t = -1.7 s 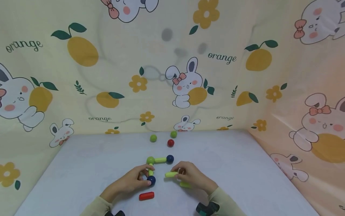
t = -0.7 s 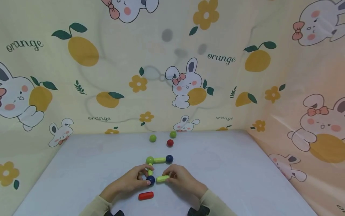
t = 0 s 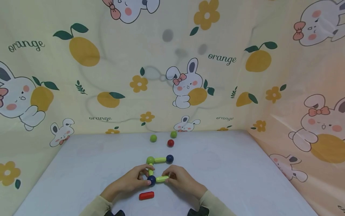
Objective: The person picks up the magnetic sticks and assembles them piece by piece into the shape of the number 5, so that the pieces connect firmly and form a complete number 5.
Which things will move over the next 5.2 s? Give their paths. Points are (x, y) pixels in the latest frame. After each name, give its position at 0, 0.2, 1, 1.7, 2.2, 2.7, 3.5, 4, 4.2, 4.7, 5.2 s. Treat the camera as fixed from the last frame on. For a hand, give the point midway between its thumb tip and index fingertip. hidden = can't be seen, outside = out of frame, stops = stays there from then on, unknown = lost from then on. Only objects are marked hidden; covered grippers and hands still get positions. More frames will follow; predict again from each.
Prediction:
red magnetic ball: (170, 143) (170, 143) (170, 143) (170, 143) (170, 143) (170, 143) (170, 143) (170, 143) (170, 143) (171, 143) (177, 148)
right hand: (167, 178) (167, 178) (166, 178) (166, 178) (170, 172) (176, 165) (182, 155) (178, 146) (177, 142) (173, 143) (178, 148)

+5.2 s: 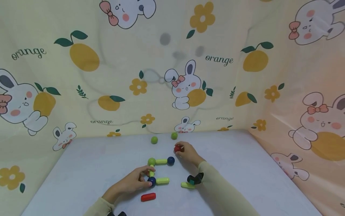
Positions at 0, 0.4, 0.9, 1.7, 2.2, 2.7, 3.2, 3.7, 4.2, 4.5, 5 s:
red magnetic ball: (177, 149) (180, 153) (182, 156) (178, 162) (175, 172) (174, 176) stops
right hand: (178, 149) (181, 153) (183, 156) (179, 163) (176, 173) (175, 177) stops

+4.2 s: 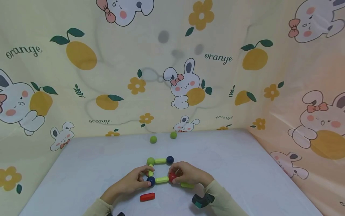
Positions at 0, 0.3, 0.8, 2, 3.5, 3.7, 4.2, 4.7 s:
right hand: (174, 178) (173, 177) (173, 177) (175, 171) (187, 176) (187, 178) (186, 181) (186, 183)

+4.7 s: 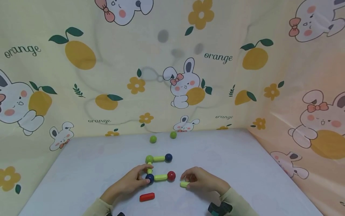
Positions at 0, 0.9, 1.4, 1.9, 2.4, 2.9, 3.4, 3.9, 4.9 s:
light green magnetic stick: (186, 184) (182, 186) (177, 186) (174, 187) stops
right hand: (186, 183) (183, 184) (179, 185) (177, 186) (176, 185) (175, 184) (176, 183) (178, 176) (174, 174)

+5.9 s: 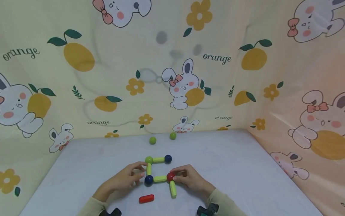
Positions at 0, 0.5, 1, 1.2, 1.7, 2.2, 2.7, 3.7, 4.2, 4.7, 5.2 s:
green magnetic ball: (153, 140) (153, 140) (153, 140) (153, 140) (153, 140) (153, 140) (156, 144) (153, 147) (154, 147) (154, 150) (154, 160)
left hand: (150, 169) (149, 154) (149, 147) (151, 146) (155, 140) (156, 140) (160, 143) (158, 146) (159, 147) (160, 150) (159, 159)

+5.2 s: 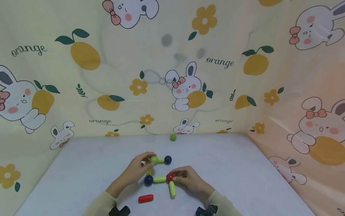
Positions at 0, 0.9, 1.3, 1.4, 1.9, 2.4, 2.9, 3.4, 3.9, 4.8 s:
green magnetic ball: (154, 160) (161, 171) (162, 173) (162, 175) (168, 184) (171, 192) (173, 198) (174, 202) stops
left hand: (160, 159) (166, 169) (167, 172) (168, 173) (174, 184) (177, 193) (180, 197) (179, 200) (177, 193) (167, 177)

